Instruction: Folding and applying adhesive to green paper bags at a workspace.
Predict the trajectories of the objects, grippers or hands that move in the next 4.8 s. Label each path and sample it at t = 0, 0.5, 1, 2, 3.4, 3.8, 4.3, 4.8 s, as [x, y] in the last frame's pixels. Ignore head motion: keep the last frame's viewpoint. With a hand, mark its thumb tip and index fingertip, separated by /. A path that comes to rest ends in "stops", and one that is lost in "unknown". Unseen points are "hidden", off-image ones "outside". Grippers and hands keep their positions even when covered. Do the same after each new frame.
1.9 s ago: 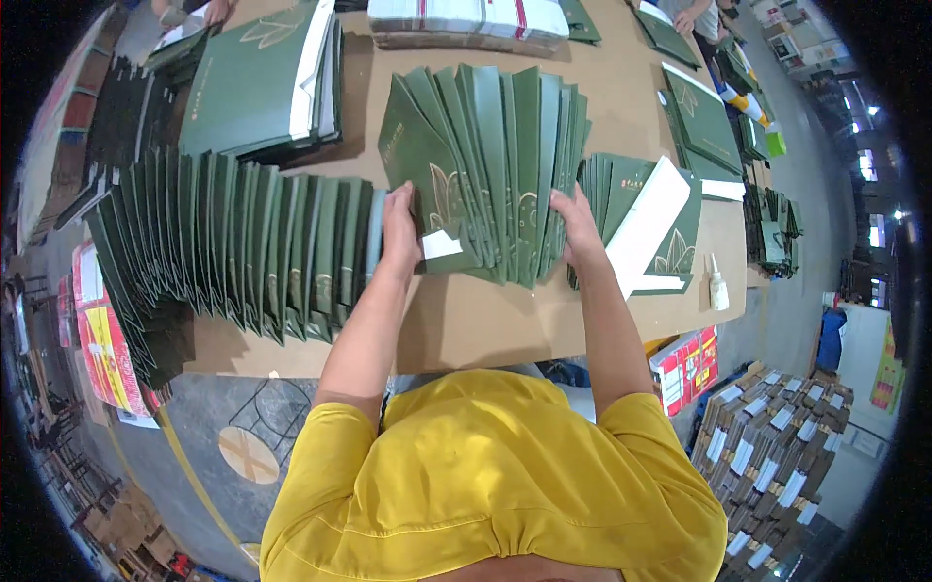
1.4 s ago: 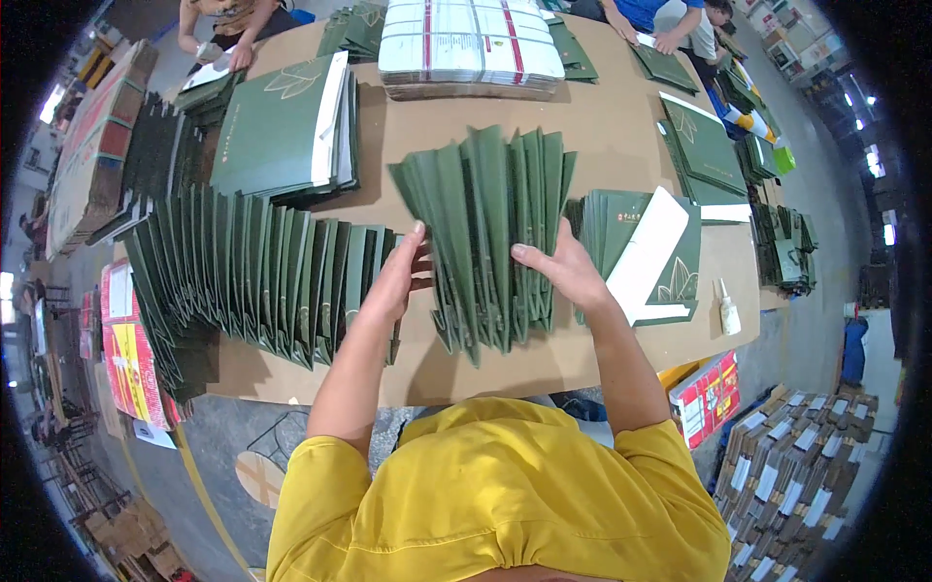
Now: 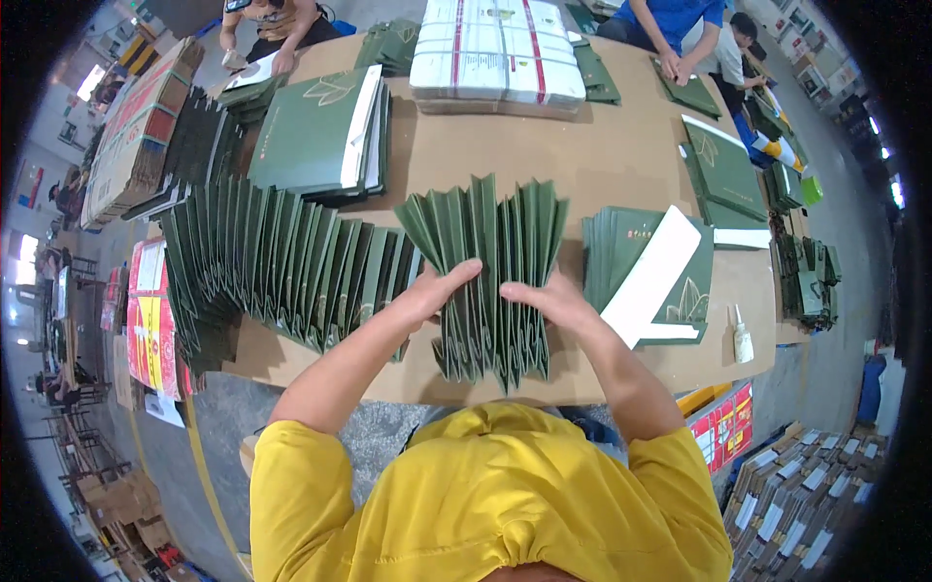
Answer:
stack of green paper bags: [488, 276] [505, 284] [512, 299] [499, 319] [494, 301] stops
left hand: [475, 260]/[457, 258] [471, 269]/[488, 278] [482, 273]/[493, 271] [498, 301]/[510, 308] [519, 307]/[511, 272] [502, 319]/[495, 288] [512, 336]/[499, 307] [477, 349]/[467, 314]
right hand: [502, 287]/[517, 253] [532, 281]/[513, 279] [549, 258]/[525, 261] [520, 273]/[493, 287] [536, 361]/[543, 340] [513, 306]/[538, 274] stops

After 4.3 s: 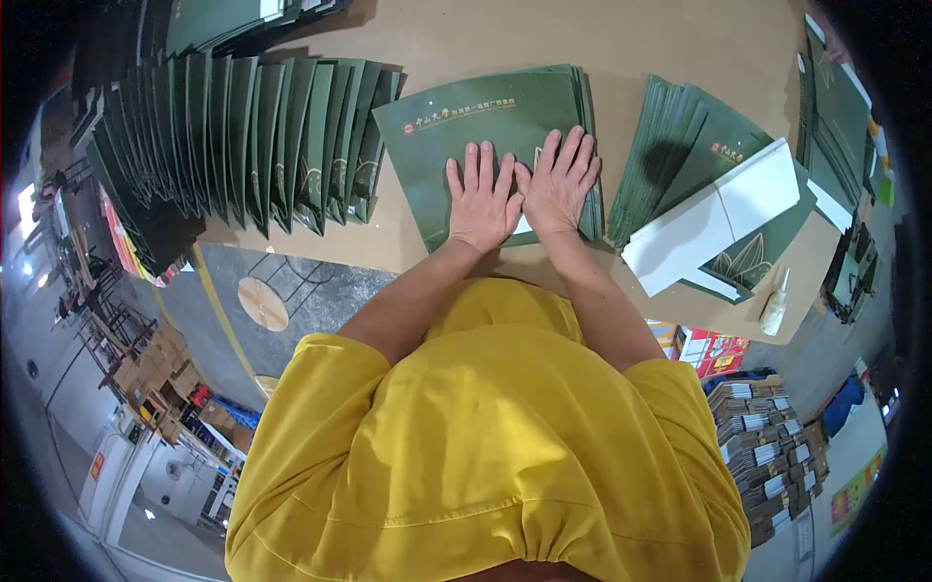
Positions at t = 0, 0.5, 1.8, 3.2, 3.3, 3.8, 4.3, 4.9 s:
stack of green paper bags: [491, 150] [489, 157] [490, 150] [504, 204] [517, 229] [532, 353] [677, 389] [714, 217]
bundle of white cardboard strips: [714, 217] [714, 217] [714, 217] [714, 217] [714, 217] [714, 217] [714, 217] [670, 185]
left hand: [517, 199]/[506, 158] [470, 207]/[460, 164] [441, 196]/[416, 161] [398, 183]/[398, 114] [411, 235]/[420, 143] [443, 314]/[531, 297] [716, 193]/[709, 122] [669, 160]/[670, 130]
right hand: [516, 167]/[554, 134] [517, 164]/[558, 131] [539, 139]/[604, 123] [617, 444]/[735, 362] [535, 411]/[700, 394] [527, 378]/[562, 319] [652, 425]/[669, 403] [707, 264]/[701, 244]

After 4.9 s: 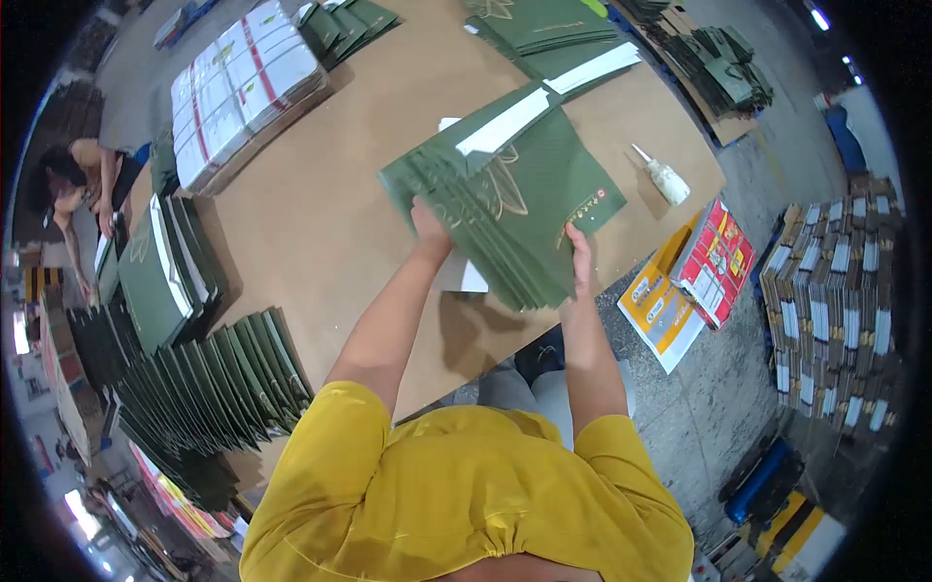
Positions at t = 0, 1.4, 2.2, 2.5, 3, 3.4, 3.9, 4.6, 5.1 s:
stack of green paper bags: [507, 196] [555, 165] [486, 182] [493, 179] stops
bundle of white cardboard strips: [463, 218] [389, 159] [501, 182] [509, 181] [471, 211] stops
left hand: [464, 201]/[449, 183] [420, 141]/[425, 131] [497, 172]/[476, 172] [501, 159]/[465, 155] [511, 195]/[491, 181] [479, 224]/[478, 211] [484, 224]/[483, 209] [490, 248]/[483, 228] [512, 247]/[493, 216]
right hand: [568, 223]/[553, 218] [550, 214]/[538, 207] [582, 221]/[548, 198] [636, 260]/[614, 245] [614, 217]/[624, 197] [512, 220]/[530, 177] [511, 211]/[532, 167] [529, 253]/[551, 202] [541, 250]/[573, 202]

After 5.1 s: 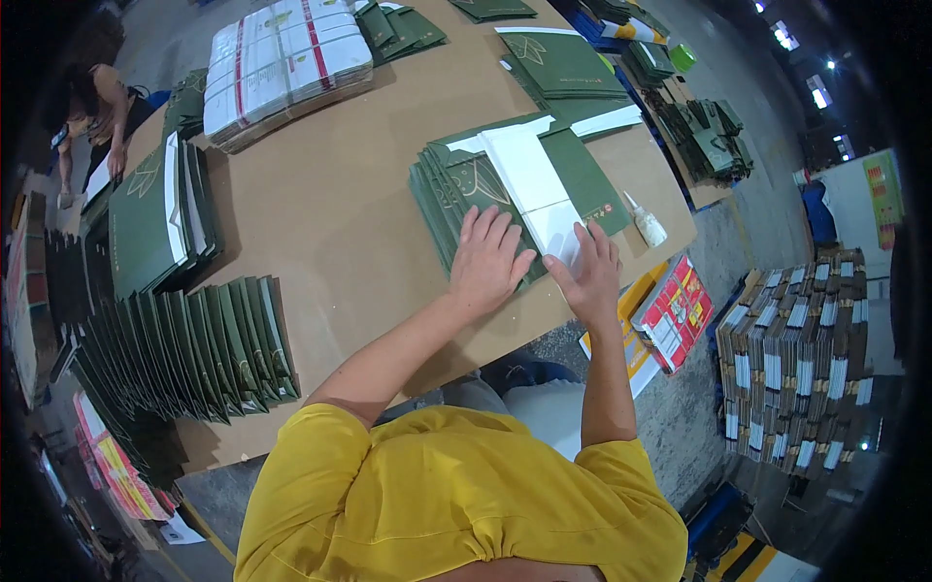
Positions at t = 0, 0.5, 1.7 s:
left hand: [528, 254]/[516, 227] [461, 278]/[434, 240] [206, 339]/[194, 344]
right hand: [549, 263]/[581, 228] [561, 227]/[582, 186] [304, 314]/[305, 318]

